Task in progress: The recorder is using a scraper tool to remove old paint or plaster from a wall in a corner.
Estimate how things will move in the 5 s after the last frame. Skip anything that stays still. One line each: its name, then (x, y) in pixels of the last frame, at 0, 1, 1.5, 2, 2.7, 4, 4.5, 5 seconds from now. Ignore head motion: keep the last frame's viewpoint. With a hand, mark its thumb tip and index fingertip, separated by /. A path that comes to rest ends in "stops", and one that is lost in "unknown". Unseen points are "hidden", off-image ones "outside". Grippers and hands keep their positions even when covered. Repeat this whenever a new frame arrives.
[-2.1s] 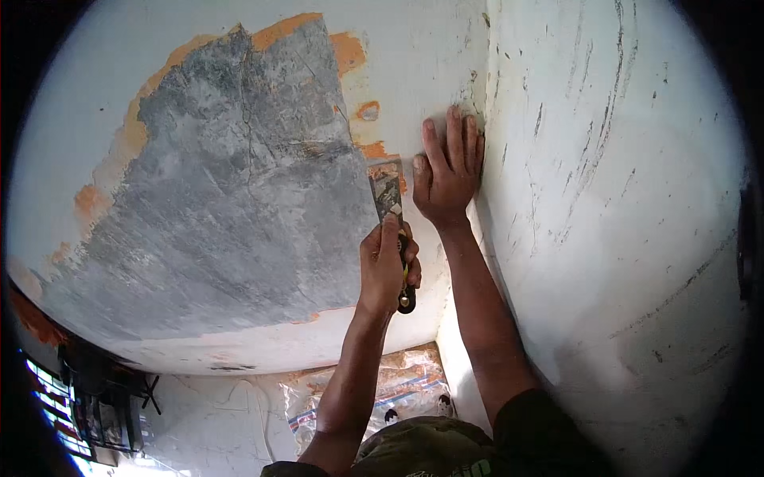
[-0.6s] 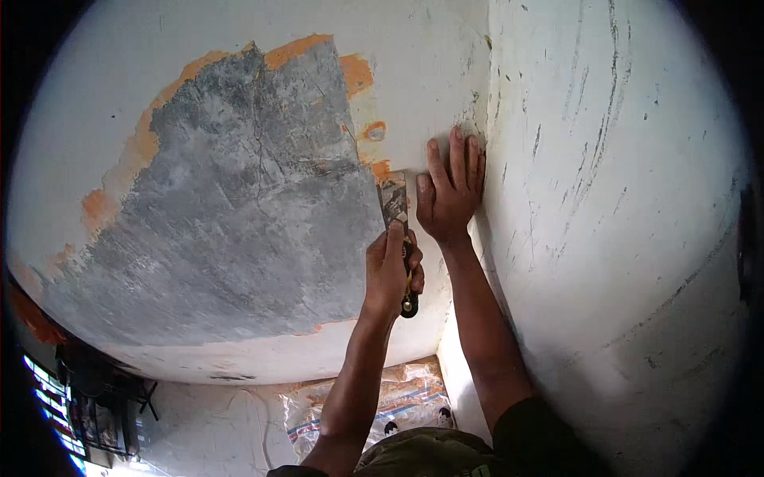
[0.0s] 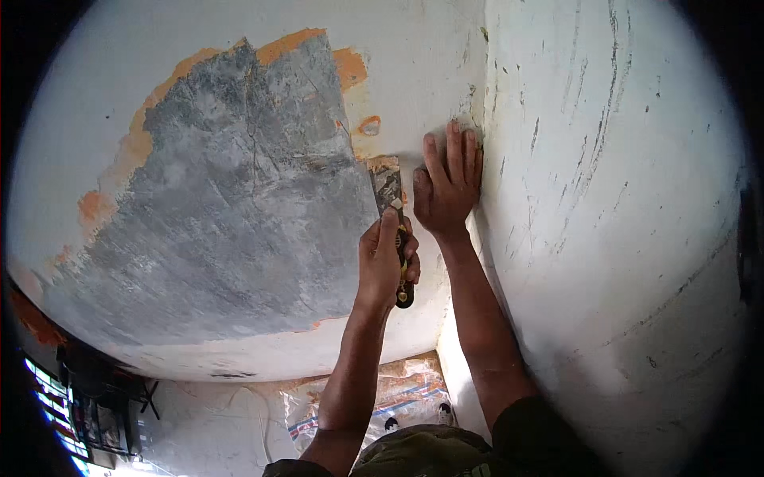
metal scraper with black and yellow handle: (393, 215) (393, 212) (391, 209) (389, 226) (385, 215) (401, 231) (402, 227) (402, 215)
left hand: (387, 209)/(409, 232) (388, 204)/(409, 228) (388, 203)/(408, 223) (386, 215)/(408, 237) (379, 200)/(401, 224) (395, 220)/(415, 243) (397, 223)/(417, 246) (399, 208)/(418, 229)

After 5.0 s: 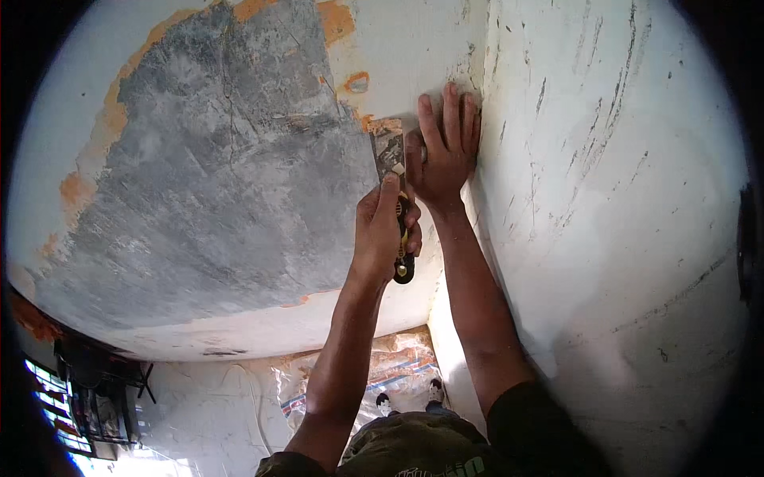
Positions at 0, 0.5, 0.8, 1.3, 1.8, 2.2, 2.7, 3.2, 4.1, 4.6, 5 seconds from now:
metal scraper with black and yellow handle: (394, 181) (394, 194) (395, 194) (387, 183) (388, 180) (398, 185) (394, 183) (389, 182) (387, 189) (382, 202) (387, 192)
left hand: (391, 174)/(411, 197) (389, 181)/(410, 205) (390, 184)/(412, 205) (382, 176)/(404, 203) (384, 175)/(406, 203) (394, 177)/(414, 199) (391, 173)/(412, 197) (384, 173)/(406, 197) (382, 181)/(405, 204) (376, 195)/(397, 219) (385, 187)/(406, 212)

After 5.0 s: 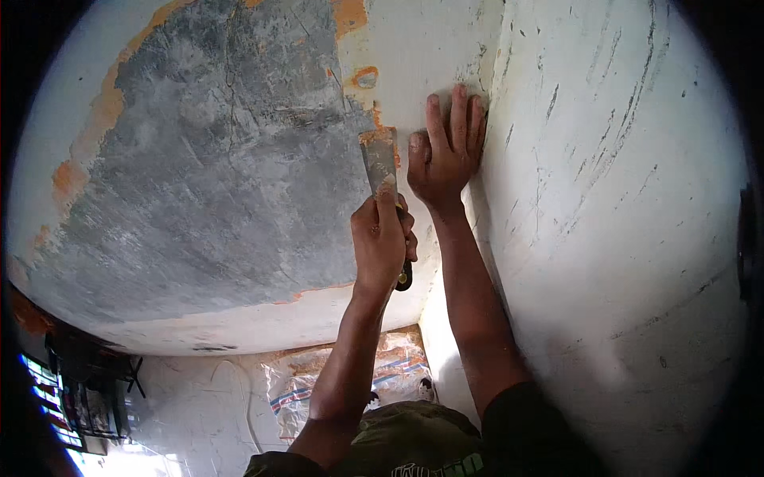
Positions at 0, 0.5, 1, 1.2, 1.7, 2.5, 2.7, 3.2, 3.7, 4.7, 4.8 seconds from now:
left hand: (385, 185)/(405, 211) (388, 183)/(408, 209) (385, 176)/(407, 201) (387, 183)/(407, 208) (387, 182)/(410, 206) (389, 173)/(408, 198) (389, 183)/(409, 208) (391, 187)/(412, 211) (390, 174)/(409, 201) (392, 166)/(410, 194) (392, 168)/(410, 196)

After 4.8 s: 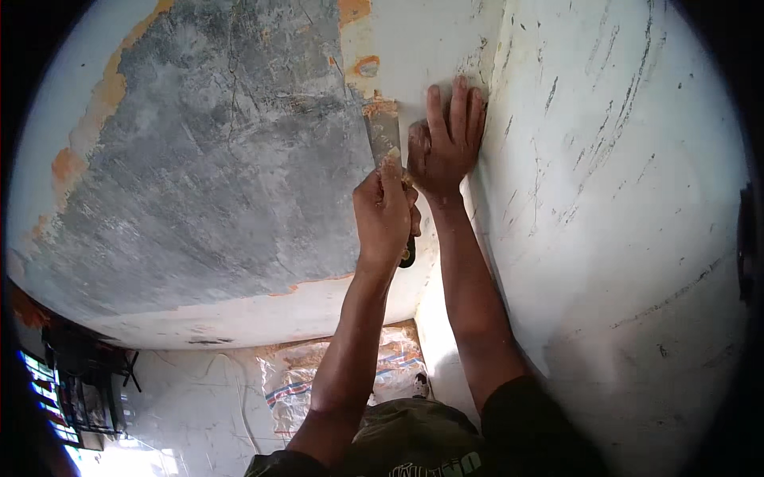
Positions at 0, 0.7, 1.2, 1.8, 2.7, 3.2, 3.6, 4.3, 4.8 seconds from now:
metal scraper with black and yellow handle: (390, 167) (387, 193) (389, 189) (392, 176) (392, 181) stops
left hand: (391, 158)/(408, 187) (390, 179)/(408, 204) (389, 177)/(407, 200) (392, 167)/(409, 194) (393, 170)/(410, 197) (393, 164)/(412, 192) (393, 175)/(412, 200) (391, 167)/(408, 194) (395, 168)/(412, 196)

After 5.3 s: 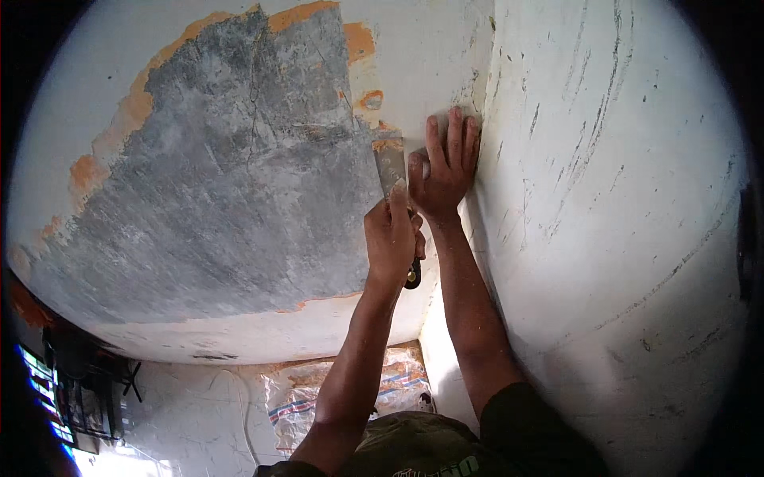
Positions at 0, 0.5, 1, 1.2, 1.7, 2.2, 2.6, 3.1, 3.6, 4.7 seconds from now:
metal scraper with black and yellow handle: (398, 198) (398, 203) (395, 206) (396, 190) (399, 194) (402, 182) (401, 187) (398, 188) (397, 189) (398, 204)

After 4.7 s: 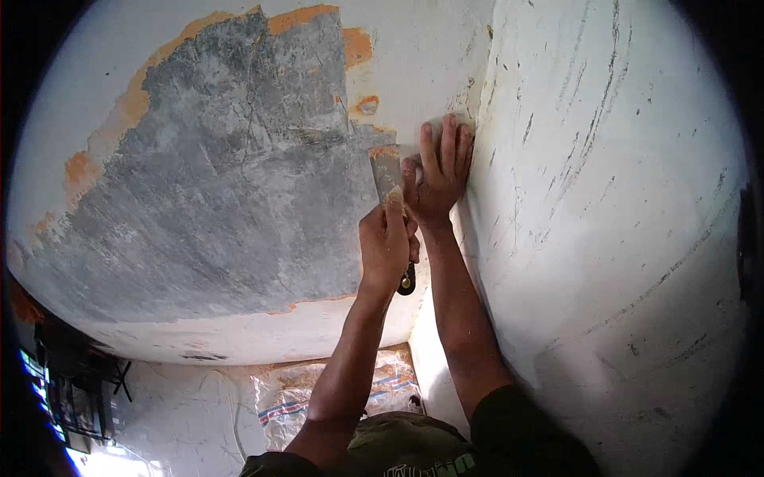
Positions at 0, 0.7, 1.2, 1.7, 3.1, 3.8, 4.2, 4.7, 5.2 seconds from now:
metal scraper with black and yellow handle: (393, 207) (384, 176) (383, 189) (381, 182) (392, 190) (391, 201) (392, 201) (395, 185) (390, 190)
left hand: (394, 191)/(410, 217) (388, 167)/(402, 195) (385, 177)/(399, 207) (384, 168)/(404, 191) (334, 137)/(323, 96) (333, 136)/(325, 96) (332, 137)/(324, 97) (326, 133)/(315, 95) (323, 136)/(310, 97)
right hand: (411, 158)/(424, 125) (413, 156)/(425, 123) (411, 157)/(425, 124) (425, 169)/(426, 151) (379, 202)/(384, 166) (380, 208)/(384, 170) (381, 209)/(382, 170) (380, 200)/(383, 161) (377, 202)/(380, 163)

